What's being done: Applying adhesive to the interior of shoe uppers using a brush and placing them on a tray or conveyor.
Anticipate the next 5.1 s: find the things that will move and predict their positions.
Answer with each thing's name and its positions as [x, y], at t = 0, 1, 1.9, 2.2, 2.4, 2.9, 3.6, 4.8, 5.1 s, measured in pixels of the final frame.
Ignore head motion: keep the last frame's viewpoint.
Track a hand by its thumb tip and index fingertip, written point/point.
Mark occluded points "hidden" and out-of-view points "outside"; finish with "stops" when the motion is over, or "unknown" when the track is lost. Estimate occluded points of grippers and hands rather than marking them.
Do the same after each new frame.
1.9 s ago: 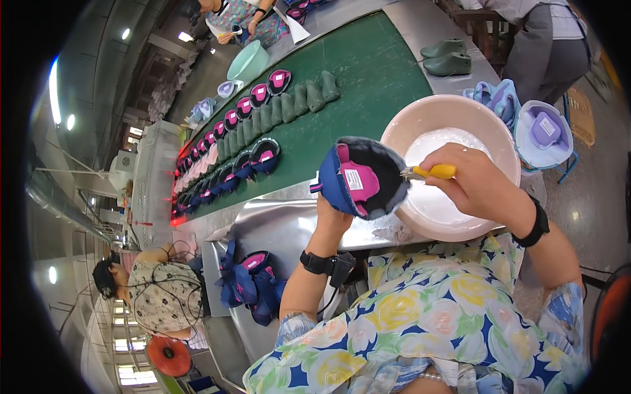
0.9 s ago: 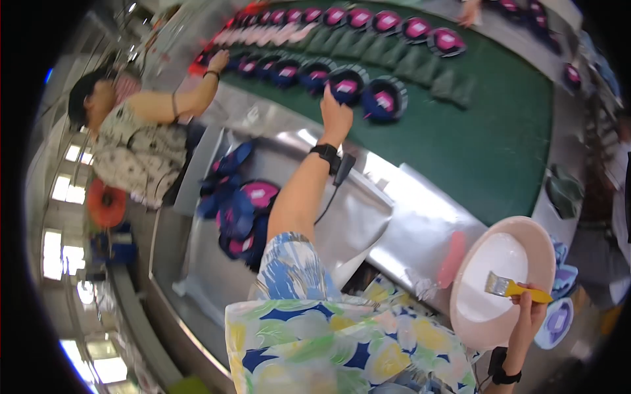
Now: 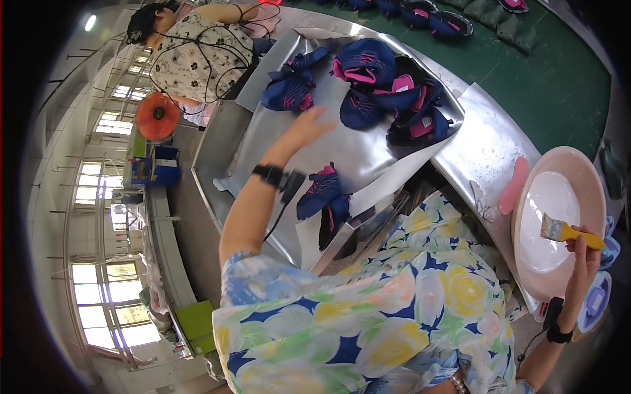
yellow-handled glue brush: [569, 233] [581, 241] [584, 241] [584, 245] [591, 254] [579, 236] [588, 252] [580, 230] [583, 245]
navy and pink shoe upper: hidden [478, 118] [553, 154] [553, 142] [521, 165] [530, 211] [541, 201] [528, 135] [533, 143]
left hand: [336, 127]/[326, 105] [469, 92]/[480, 83] [534, 146]/[546, 116] [540, 139]/[553, 102] [528, 153]/[538, 144] [542, 195]/[546, 227] [550, 177]/[559, 169] [512, 134]/[516, 102] [515, 145]/[522, 113]
right hand: [583, 238]/[583, 228] [579, 246]/[582, 241] [590, 243]/[584, 242] [587, 248]/[585, 245] [585, 260]/[596, 256] [571, 243]/[582, 235] [579, 259]/[590, 253] [571, 236]/[577, 231] [576, 245]/[583, 242]

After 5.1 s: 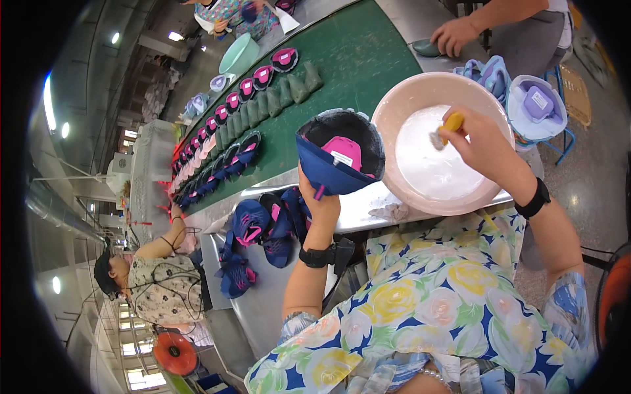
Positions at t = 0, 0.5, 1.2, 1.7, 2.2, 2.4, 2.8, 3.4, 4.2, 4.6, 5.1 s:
yellow-handled glue brush: [447, 129] [431, 132] [433, 135] [402, 144] [408, 137] [425, 142] [423, 145] [431, 113] [453, 132] [421, 135] [419, 155]
navy and pink shoe upper: [340, 153] [355, 154] [355, 176] [379, 188] [373, 180] [357, 167] [342, 162] [304, 149] [248, 148] stops
navy and pink shoe upper: hidden hidden hidden hidden hidden hidden hidden hidden [276, 219] [258, 221] [334, 194]
left hand: [332, 172]/[311, 154] [350, 177]/[320, 163] [334, 162]/[344, 146] [369, 167]/[394, 162] [347, 164]/[364, 147] [343, 165]/[335, 142] [328, 167]/[313, 148] [298, 156]/[295, 150] [273, 189]/[271, 181] [262, 223]/[244, 200] [325, 205]/[312, 196]
right hand: [442, 140]/[445, 128] [428, 132]/[435, 126] [441, 141]/[440, 124] [406, 154]/[405, 138] [417, 145]/[415, 125] [431, 152]/[428, 137] [427, 150]/[426, 135] [440, 109]/[437, 98] [461, 118]/[458, 116] [427, 119]/[428, 119] [422, 162]/[421, 153]

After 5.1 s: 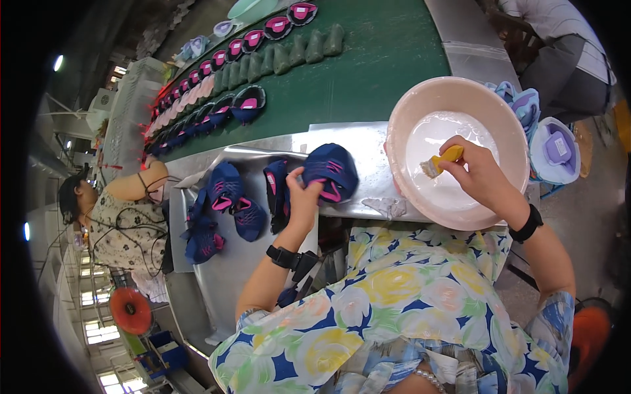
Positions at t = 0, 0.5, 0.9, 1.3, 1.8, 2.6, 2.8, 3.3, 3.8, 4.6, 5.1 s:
yellow-handled glue brush: [442, 161] [469, 156] [469, 118] [478, 125] [472, 135] [452, 157] [471, 151] [451, 147] [420, 151] [470, 145] [422, 154]
navy and pink shoe upper: [330, 172] [322, 152] [383, 144] [381, 120] [375, 109] [392, 166] [394, 167] [391, 161] [356, 125] [251, 101] [252, 106]
left hand: [320, 183]/[306, 169] [306, 153]/[307, 129] [359, 124]/[367, 108] [356, 129]/[352, 105] [352, 123]/[347, 96] [382, 146]/[404, 149] [377, 143]/[387, 134] [375, 138]/[379, 124] [330, 128]/[324, 105] [250, 115]/[245, 107] [269, 176]/[275, 159]
right hand: [443, 168]/[444, 159] [471, 159]/[473, 151] [478, 128]/[481, 111] [477, 128]/[484, 124] [474, 138]/[475, 130] [462, 171]/[458, 159] [474, 162]/[470, 149] [456, 164]/[457, 153] [431, 155]/[430, 142] [482, 137]/[481, 132] [426, 156]/[428, 146]

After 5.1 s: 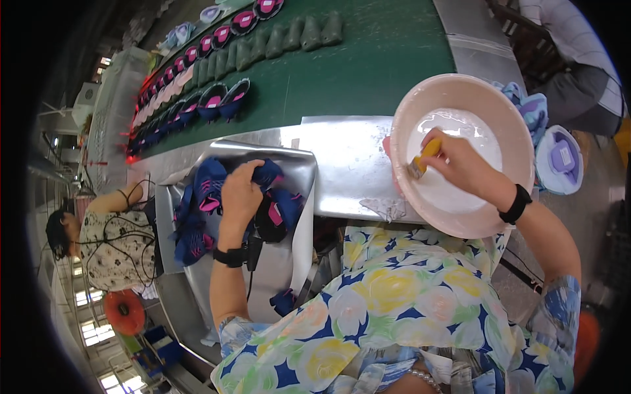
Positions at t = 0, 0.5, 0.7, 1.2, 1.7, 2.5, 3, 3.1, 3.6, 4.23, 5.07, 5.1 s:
yellow-handled glue brush: [424, 159] [448, 177] [469, 166] [510, 142] [511, 136] [513, 155] [483, 177] [478, 168] [499, 151] [490, 165] stops
navy and pink shoe upper: [264, 177] [327, 161] [328, 165] [342, 132] [412, 128] [399, 131] [420, 184] [422, 181] [430, 186] [399, 154] [260, 87] [254, 84]
left hand: [255, 180]/[261, 160] [335, 172]/[343, 160] [333, 176]/[341, 162] [318, 142]/[323, 108] [385, 134]/[388, 104] [368, 118]/[373, 95] [408, 159]/[430, 170] [406, 159]/[428, 167] [405, 155]/[419, 144] [360, 136]/[357, 107] [262, 102]/[250, 92] [258, 101]/[243, 91]
right hand: [428, 161]/[430, 150] [448, 184]/[449, 170] [471, 169]/[475, 158] [516, 148]/[520, 136] [508, 142]/[520, 132] [517, 161]/[525, 146] [474, 196]/[487, 183] [478, 185]/[482, 164] [502, 163]/[506, 145] [487, 181]/[490, 166] [502, 162]/[502, 149] [501, 161]/[501, 149]

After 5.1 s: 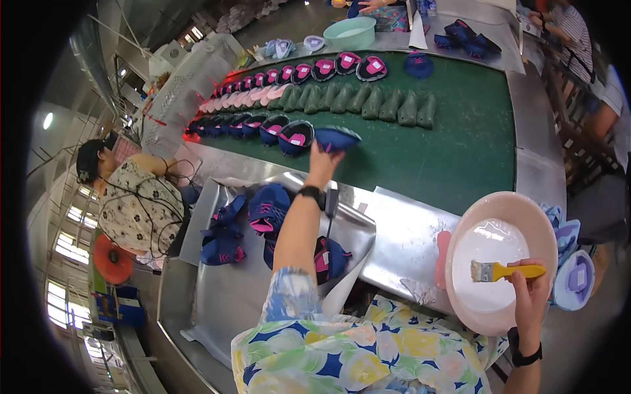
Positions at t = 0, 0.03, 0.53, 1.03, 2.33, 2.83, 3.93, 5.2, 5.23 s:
yellow-handled glue brush: [506, 272] [506, 271] [493, 241] [468, 266] [525, 252] [489, 260] [491, 261] [506, 264] [508, 265]
navy and pink shoe upper: [336, 139] [331, 134] [309, 139] stops
navy and pink shoe upper: [330, 259] [330, 259] [330, 259] [333, 256] [449, 237] [443, 224] [436, 278] [395, 205] [388, 198]
left hand: [331, 152]/[324, 139] [328, 150]/[318, 135] [318, 260]/[319, 224] [331, 265]/[340, 258] [424, 228]/[427, 188] [399, 208]/[407, 184] [426, 243]/[440, 249] [376, 210]/[375, 190] [374, 205]/[374, 191]
right hand: [518, 273]/[522, 263] [517, 273]/[521, 263] [502, 237]/[506, 232] [468, 267]/[471, 259] [517, 256]/[531, 247] [497, 256]/[500, 252] [487, 266]/[496, 250] [507, 275]/[514, 264] [515, 272]/[520, 262]

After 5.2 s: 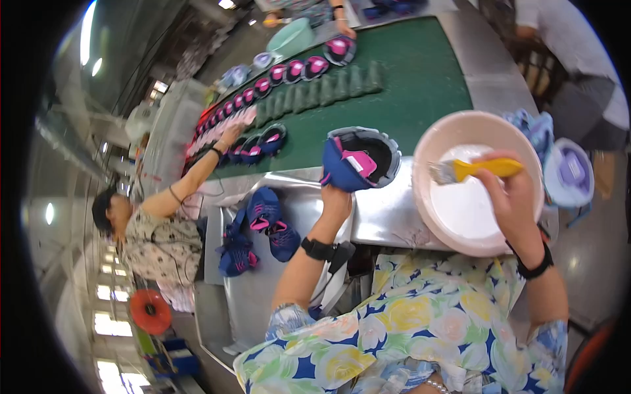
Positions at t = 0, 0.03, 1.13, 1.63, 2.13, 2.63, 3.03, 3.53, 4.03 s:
yellow-handled glue brush: [473, 169] [477, 170] [457, 164] [445, 191] [454, 193] [477, 140] [485, 158] [491, 161] [447, 185]
navy and pink shoe upper: [360, 159] [355, 157] [288, 136] stops
navy and pink shoe upper: [263, 208] [263, 208] [276, 214] [358, 200] [366, 196] [431, 172] [426, 145] [415, 152] [430, 201]
left hand: [351, 171]/[346, 156] [350, 170]/[347, 158] [275, 209]/[266, 201] [352, 193]/[353, 179] [360, 200]/[369, 185] [391, 164]/[399, 147] [383, 159]/[378, 135] [370, 151]/[376, 133] [408, 187]/[428, 194]
right hand: [480, 178]/[482, 166] [487, 174]/[488, 162] [461, 158]/[463, 151] [443, 194]/[449, 184] [456, 196]/[456, 185] [485, 148]/[488, 135] [485, 152]/[493, 151] [493, 165]/[499, 152] [453, 203]/[453, 189]

